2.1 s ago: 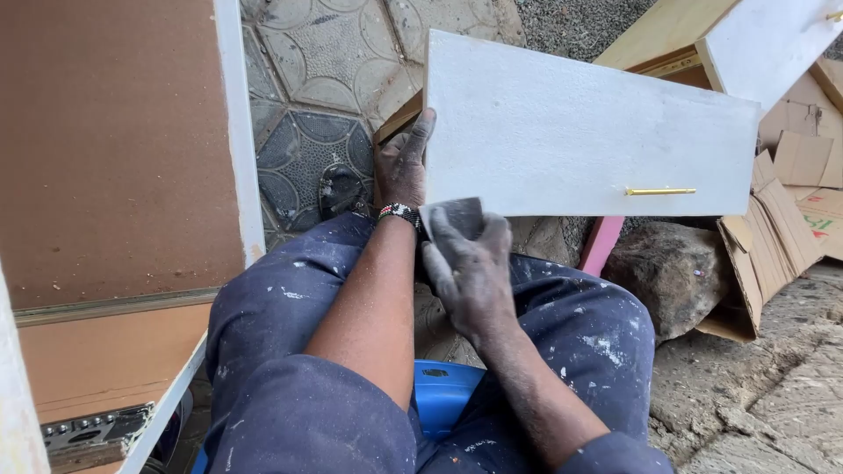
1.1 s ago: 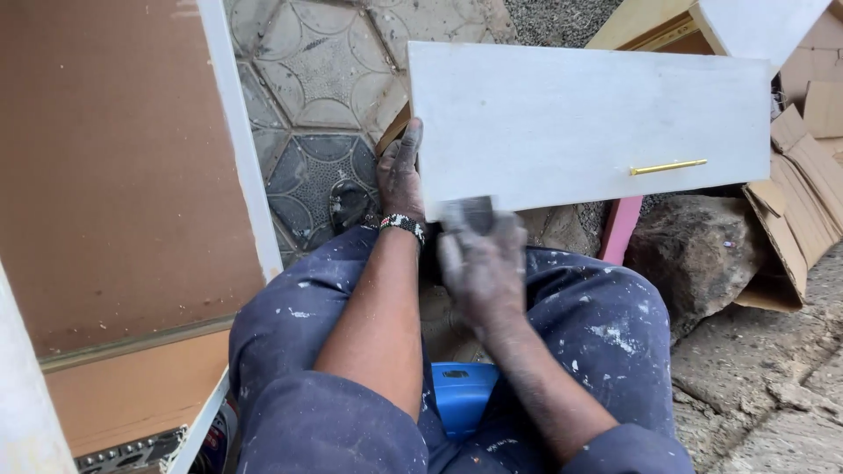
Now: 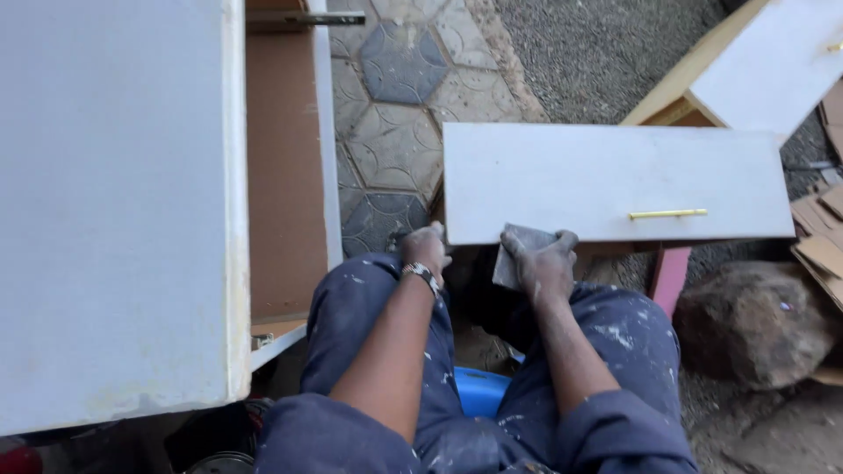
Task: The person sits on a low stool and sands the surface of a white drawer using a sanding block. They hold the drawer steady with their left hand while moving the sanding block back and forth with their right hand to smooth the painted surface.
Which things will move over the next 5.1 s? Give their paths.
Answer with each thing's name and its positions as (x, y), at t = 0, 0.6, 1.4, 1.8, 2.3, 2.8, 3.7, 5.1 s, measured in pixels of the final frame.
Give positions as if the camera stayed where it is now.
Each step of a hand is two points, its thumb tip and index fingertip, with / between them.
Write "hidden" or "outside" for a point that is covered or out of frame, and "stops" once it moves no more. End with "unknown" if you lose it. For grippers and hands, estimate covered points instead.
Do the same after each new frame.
white drawer with gold handle: (614, 184) (600, 181) (609, 178) (610, 175) (628, 184) (626, 216) (615, 200) (612, 190)
gray sanding block: (522, 255) (514, 257) (521, 251) (511, 240) (526, 246) (527, 282) (500, 268) (499, 254)
left hand: (444, 230)/(442, 235) (456, 212)/(453, 230) (455, 202)/(459, 220) (465, 193)/(460, 221) (486, 197)/(477, 229) (487, 241)/(476, 265) (466, 227)/(454, 249) (457, 217)/(433, 224)
right hand: (506, 231)/(560, 233) (492, 236)/(544, 231) (498, 225)/(555, 223) (507, 212)/(535, 230) (521, 215)/(529, 237) (514, 253)/(519, 266) (485, 242)/(501, 261) (499, 228)/(521, 249)

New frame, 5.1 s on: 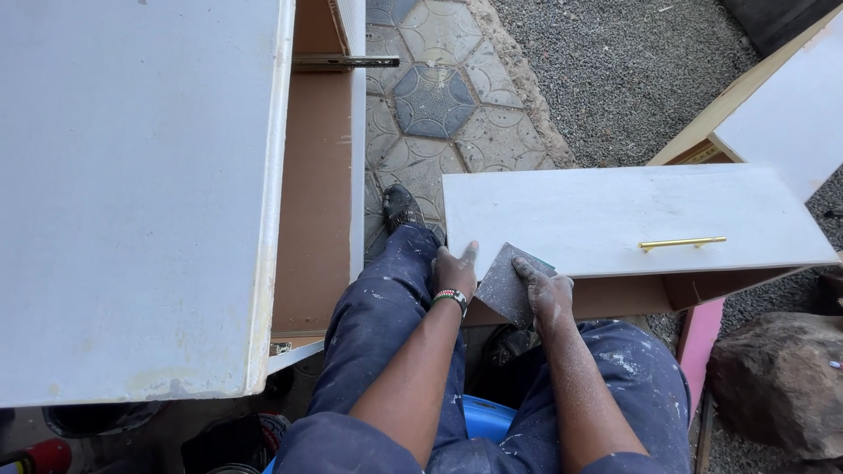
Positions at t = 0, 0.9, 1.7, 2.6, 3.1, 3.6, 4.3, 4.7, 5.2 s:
white drawer with gold handle: (630, 224) (630, 222) (627, 224) (614, 222) (611, 224) (616, 225) (627, 221) (618, 221) (619, 221)
gray sanding block: (514, 282) (515, 281) (514, 283) (553, 261) (522, 287) (517, 285) (524, 282) (572, 280) (522, 282)
left hand: (475, 243)/(452, 250) (493, 255)/(470, 268) (489, 269)/(466, 273) (453, 232)/(456, 244) (452, 228)/(456, 245) (455, 233)/(465, 241) (469, 223)/(467, 220) (467, 224)/(464, 226) (466, 222)/(469, 229)
right hand: (514, 256)/(537, 278) (516, 257)/(535, 279) (508, 261)/(524, 279) (543, 271)/(542, 254) (504, 321)/(515, 271) (498, 314)/(519, 263) (520, 268)/(533, 244) (548, 263)/(577, 252) (496, 266)/(522, 251)

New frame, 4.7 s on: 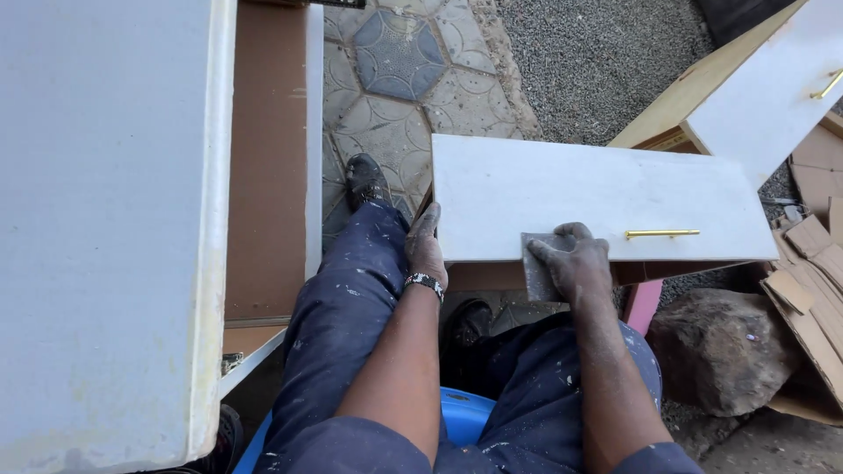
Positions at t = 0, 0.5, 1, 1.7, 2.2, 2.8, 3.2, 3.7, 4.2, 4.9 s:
gray sanding block: (551, 265) (501, 266) (504, 265) (528, 243) (518, 227) (488, 223) (494, 224) (463, 221) (449, 215) (457, 218)
left hand: (442, 200)/(437, 200) (440, 196)/(441, 203) (440, 196)/(443, 206) (413, 204)/(438, 200) (414, 206)/(443, 200) (411, 204)/(441, 199) (408, 210)/(439, 210) (403, 210)/(437, 211) (403, 213)/(435, 215) (405, 218)/(436, 218)
right hand: (528, 246)/(556, 234) (476, 249)/(502, 232) (479, 253)/(504, 229) (504, 220)/(523, 215) (496, 190)/(518, 193) (451, 197)/(473, 192) (458, 201)/(471, 209) (419, 211)/(436, 204) (408, 195)/(426, 185) (410, 202)/(425, 188)

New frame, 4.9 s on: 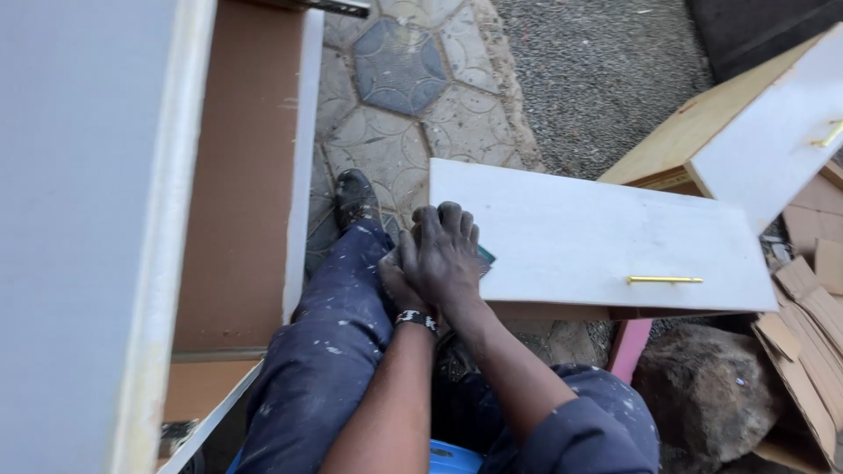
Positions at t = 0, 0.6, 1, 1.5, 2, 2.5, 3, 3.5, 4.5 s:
white drawer with gold handle: (595, 241) (603, 239) (590, 249) (594, 254) (603, 254) (615, 266) (616, 270) (607, 264) (603, 264)
gray sanding block: (450, 255) (495, 273) (505, 281) (501, 287) (497, 276) (483, 289) (522, 249) (523, 283) (509, 290)
left hand: (394, 246)/(428, 247) (406, 233)/(438, 239) (439, 266)/(425, 255) (425, 260)/(426, 257) (451, 268)/(418, 238) (449, 289)/(423, 253) (433, 295)/(412, 303) (423, 303)/(412, 312) (425, 301)/(414, 307)
right hand: (401, 236)/(418, 221) (459, 287)/(484, 261) (485, 328)/(493, 261) (478, 314)/(488, 272) (476, 305)/(489, 272) (468, 338)/(487, 264) (522, 260)/(526, 245) (555, 247)/(581, 238) (497, 288)/(550, 268)

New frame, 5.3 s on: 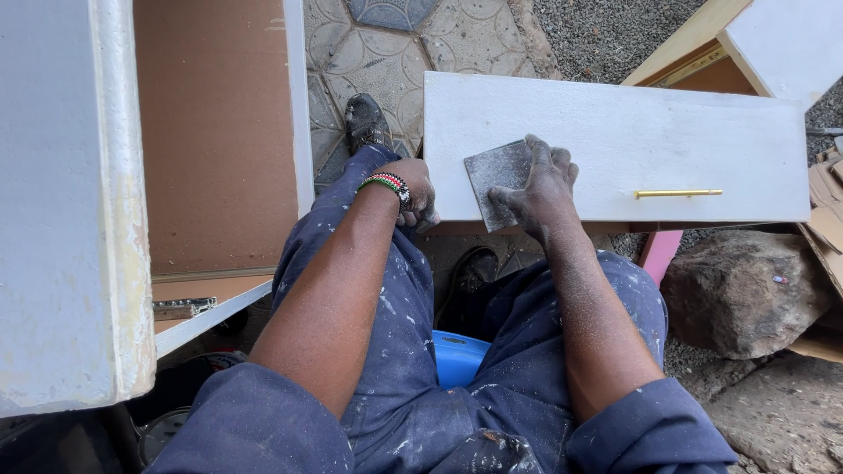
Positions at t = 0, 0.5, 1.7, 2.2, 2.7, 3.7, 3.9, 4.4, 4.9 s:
gray sanding block: (503, 183) (502, 186) (501, 194) (500, 199) (531, 196) (435, 225) (462, 229) (438, 233) (488, 226)
left hand: (432, 218)/(422, 221) (450, 191)/(425, 203) (433, 180)/(425, 193) (422, 170)/(424, 176) (430, 176)/(429, 177) (402, 145)/(412, 167) (401, 138)/(415, 159) (398, 125)/(420, 160) (403, 128)/(428, 170)
right hand: (491, 191)/(530, 138) (500, 197)/(536, 143) (482, 189)/(522, 140) (472, 207)/(517, 148) (531, 200)/(563, 142) (426, 262)/(440, 207) (461, 265)/(475, 210) (445, 268)/(445, 216) (455, 232)/(511, 202)

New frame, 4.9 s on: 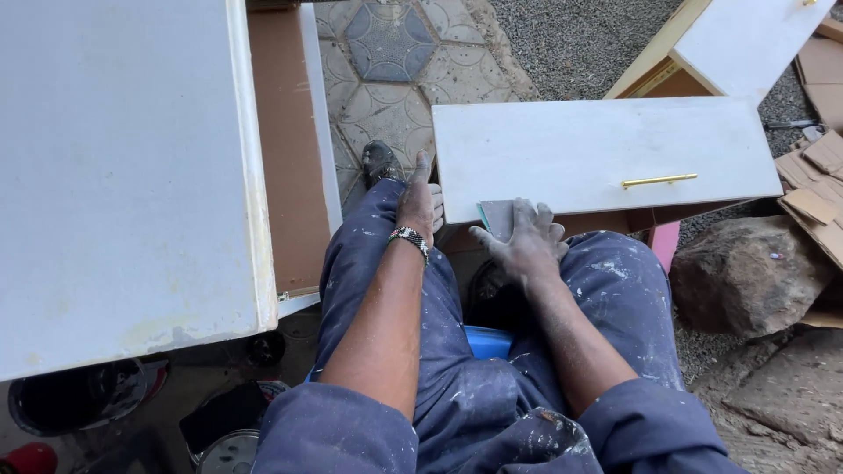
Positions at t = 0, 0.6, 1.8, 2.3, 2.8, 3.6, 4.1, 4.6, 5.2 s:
gray sanding block: (502, 224) (478, 233) (504, 232) (492, 234) (476, 239) (501, 231) (477, 236) (491, 227) (501, 225)
left hand: (423, 148)/(443, 185) (427, 154)/(441, 188) (437, 162)/(443, 189) (441, 161)/(448, 194) (447, 165)/(450, 191) (437, 163)/(441, 190) stops
right hand: (474, 231)/(518, 203) (455, 219)/(502, 204) (481, 211)/(530, 205) (470, 213)/(516, 212) (450, 215)/(500, 209) (476, 209)/(526, 204) (455, 218)/(495, 206) (484, 213)/(510, 194) (481, 211)/(524, 186)

